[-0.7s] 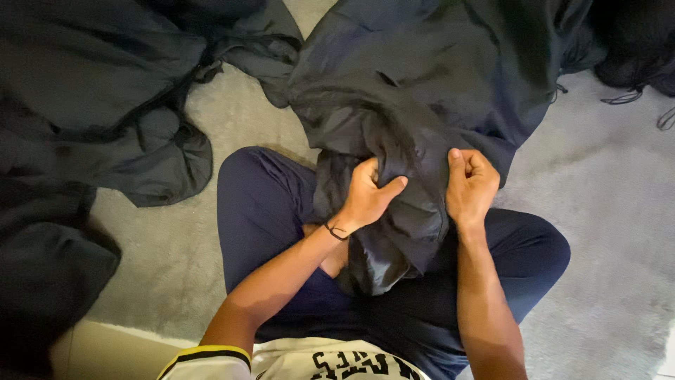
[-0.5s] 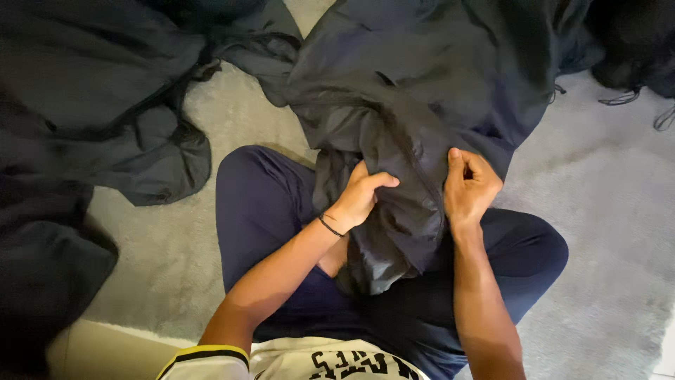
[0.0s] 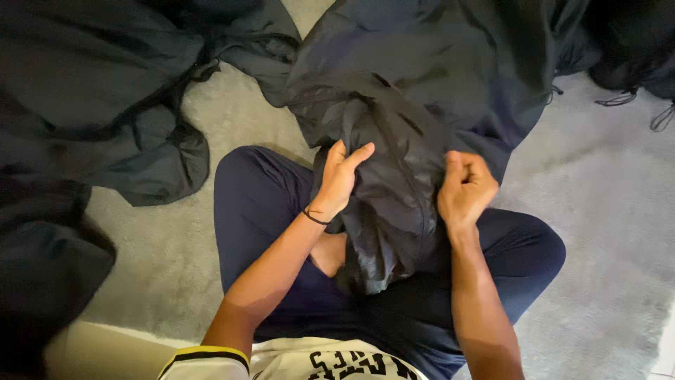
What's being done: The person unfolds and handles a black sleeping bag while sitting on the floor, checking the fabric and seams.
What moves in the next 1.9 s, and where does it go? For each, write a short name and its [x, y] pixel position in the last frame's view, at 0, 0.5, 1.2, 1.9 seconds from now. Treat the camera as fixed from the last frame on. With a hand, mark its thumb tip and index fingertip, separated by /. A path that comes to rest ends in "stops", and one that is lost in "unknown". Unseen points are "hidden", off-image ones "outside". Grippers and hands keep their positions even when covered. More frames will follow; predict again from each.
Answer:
black sleeping bag: [420, 118] [421, 117] [420, 119] [469, 133]
left hand: [374, 150]/[374, 149] [391, 192]/[391, 183] [345, 128]/[358, 132] [441, 133]/[425, 88]
right hand: [453, 159]/[448, 162] [456, 172]/[439, 152] [411, 180]/[422, 197] [390, 196]/[392, 194]

